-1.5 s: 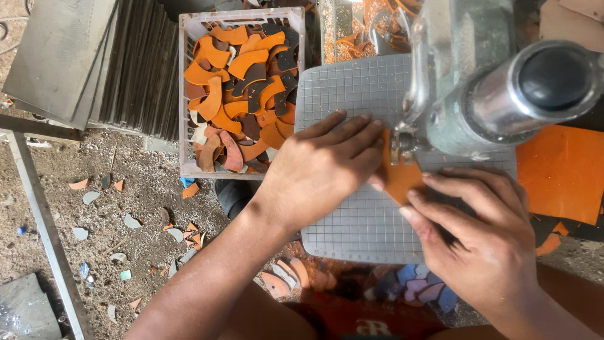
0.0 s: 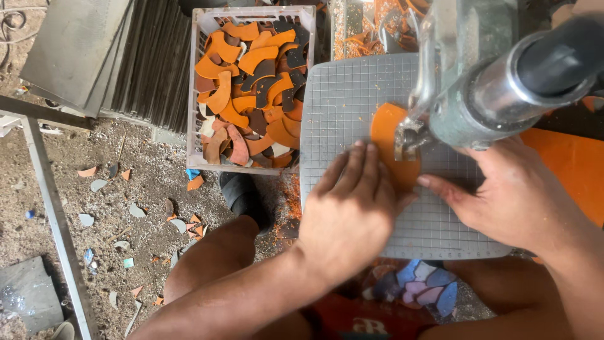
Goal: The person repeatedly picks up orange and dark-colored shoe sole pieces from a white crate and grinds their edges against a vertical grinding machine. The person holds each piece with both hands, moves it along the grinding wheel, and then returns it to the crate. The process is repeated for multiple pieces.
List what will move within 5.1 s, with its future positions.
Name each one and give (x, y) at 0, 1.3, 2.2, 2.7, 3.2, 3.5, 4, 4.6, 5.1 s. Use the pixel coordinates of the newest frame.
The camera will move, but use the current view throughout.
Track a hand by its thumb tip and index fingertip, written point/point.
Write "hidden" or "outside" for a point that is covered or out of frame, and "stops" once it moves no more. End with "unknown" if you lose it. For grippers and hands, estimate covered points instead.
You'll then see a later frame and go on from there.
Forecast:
orange curved sole piece: (391, 144) (399, 124) (404, 114) (408, 91) (248, 80) stops
dark curved sole piece: hidden hidden hidden hidden hidden hidden hidden (417, 219) (421, 204)
left hand: (412, 196)/(379, 165) (404, 169)/(385, 142) (389, 167)/(383, 142) (392, 145)/(404, 109) (234, 104)/(227, 82) (227, 134)/(218, 119) (217, 144)/(211, 130) (371, 229)/(367, 207) (386, 228)/(383, 202)
right hand: (425, 186)/(429, 137) (429, 173)/(431, 156) (425, 173)/(426, 160) (425, 160)/(432, 159) unknown

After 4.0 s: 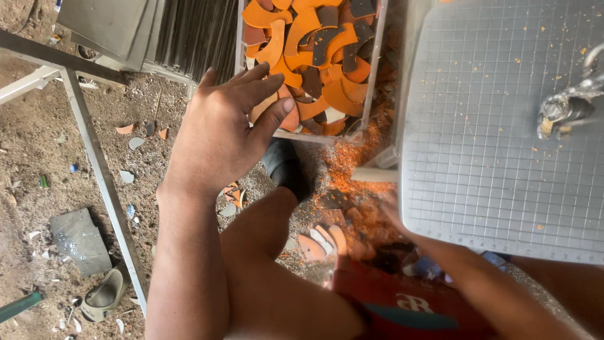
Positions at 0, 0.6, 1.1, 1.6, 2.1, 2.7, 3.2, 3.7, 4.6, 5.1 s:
dark curved sole piece: hidden (535, 203) (556, 186) (558, 180) (553, 178) (556, 176) (547, 175) (539, 171) (532, 160) (528, 151)
left hand: (291, 101)/(283, 84) (516, 217)/(506, 188) (515, 214)/(516, 182) (530, 209)/(514, 167) (535, 204)/(502, 173) (541, 202)/(504, 179) (521, 191)/(503, 159) (513, 183)/(497, 149) (499, 154)/(503, 120) (500, 146)/(505, 111)
right hand: (380, 210)/(369, 193) (557, 237)/(569, 188) (580, 249)/(567, 194) (583, 234)/(567, 190) (582, 226)/(562, 190) (583, 219)/(566, 182) (584, 201)/(561, 174) (580, 204)/(557, 177) (561, 193)/(552, 161) (531, 195)/(554, 154)

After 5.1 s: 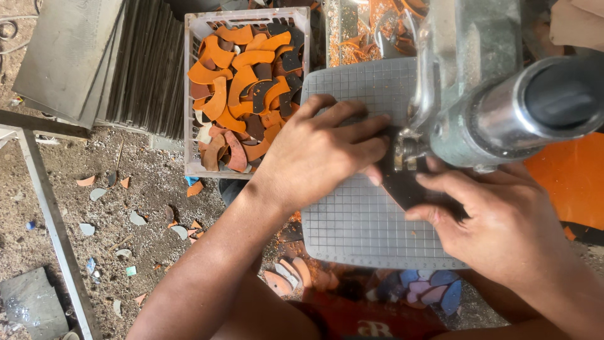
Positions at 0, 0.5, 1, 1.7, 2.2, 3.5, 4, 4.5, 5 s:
dark curved sole piece: (402, 178) (396, 170) (390, 158) (387, 137) (395, 128) (401, 108) (336, 47) (257, 117) (257, 117)
left hand: (379, 175)/(378, 147) (375, 173)/(377, 140) (372, 161)/(378, 126) (401, 193)/(375, 173) (395, 183)/(376, 169) (384, 146)/(386, 134) (313, 84)/(299, 82) (237, 144)/(215, 137) (205, 148)/(194, 137)
right hand: (413, 213)/(423, 179) (410, 204)/(421, 185) (394, 196)/(421, 180) (426, 164)/(440, 136) (439, 146)/(448, 130) (446, 138)/(463, 134) (455, 152)/(452, 137) (448, 148)/(450, 137) (403, 209)/(393, 195)

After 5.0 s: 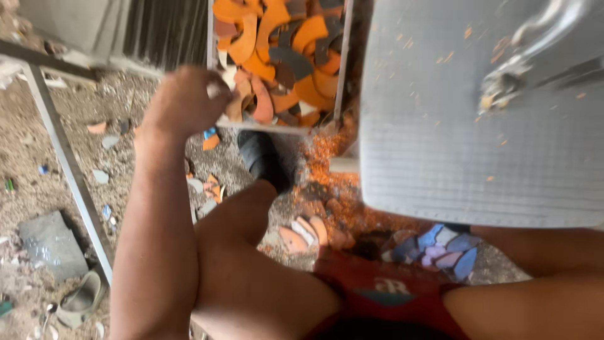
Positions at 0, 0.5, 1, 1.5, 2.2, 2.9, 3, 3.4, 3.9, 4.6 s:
orange curved sole piece: hidden hidden hidden (448, 214) (476, 170) (476, 161) (478, 161) (474, 159) (478, 159) (477, 154)
left hand: (235, 93)/(222, 81) (223, 81)/(217, 61) (261, 88)/(249, 72) (408, 130)/(398, 107) (494, 266)/(450, 171) (484, 259)/(453, 160) (486, 257)/(455, 159) (490, 250)/(455, 157) (496, 254)/(458, 158) (490, 256)/(458, 143)
right hand: (432, 179)/(423, 164) (336, 214)/(325, 201) (383, 214)/(377, 208) (500, 266)/(473, 241) (518, 206)/(498, 182) (514, 199)/(498, 173) (519, 199)/(502, 175) (521, 197)/(500, 175) (522, 189)/(503, 171) (510, 187)/(502, 170)

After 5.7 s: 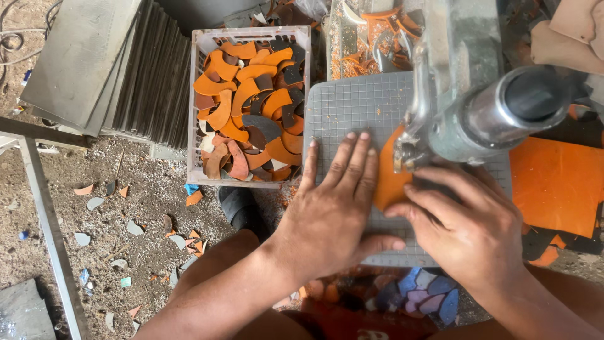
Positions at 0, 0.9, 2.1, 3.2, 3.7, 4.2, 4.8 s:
orange curved sole piece: (391, 172) (394, 159) (399, 137) (401, 124) (361, 92) (247, 86) (247, 86)
left hand: (403, 246)/(370, 149) (405, 199)/(386, 165) (394, 170)/(386, 152) (394, 168)/(391, 136) (343, 127)/(339, 100) (229, 147)/(218, 129) (233, 175)/(225, 153)
right hand: (402, 206)/(412, 189) (420, 203)/(444, 153) (419, 190)/(438, 167) (410, 183)/(429, 170) (434, 184)/(454, 142) (383, 239)/(379, 227) (350, 249)/(354, 250)

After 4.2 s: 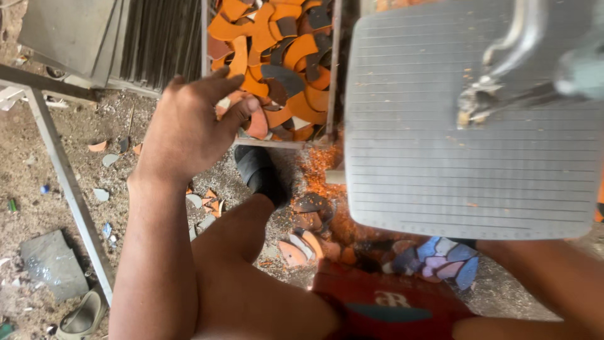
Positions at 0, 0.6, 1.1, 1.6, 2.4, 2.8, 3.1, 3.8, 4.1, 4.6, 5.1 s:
orange curved sole piece: hidden hidden (410, 247) (463, 216) (467, 172) (478, 161) (478, 159) (478, 153) (475, 149) (473, 144) (469, 134)
left hand: (254, 99)/(241, 76) (261, 133)/(251, 106) (300, 136)/(288, 103) (428, 255)/(451, 223) (510, 238)/(459, 180) (527, 222)/(474, 172) (524, 218)/(475, 170) (519, 210)/(475, 160) (513, 208)/(467, 157) (500, 201)/(463, 149) (473, 196)/(447, 146)
right hand: (411, 206)/(406, 194) (372, 216)/(377, 217) (449, 282)/(435, 268) (512, 200)/(501, 187) (505, 205)/(479, 184) (519, 197)/(495, 172) (518, 200)/(497, 171) (512, 196)/(496, 174) (507, 186)/(498, 172) (510, 187)/(500, 170) (491, 177)/(492, 164)

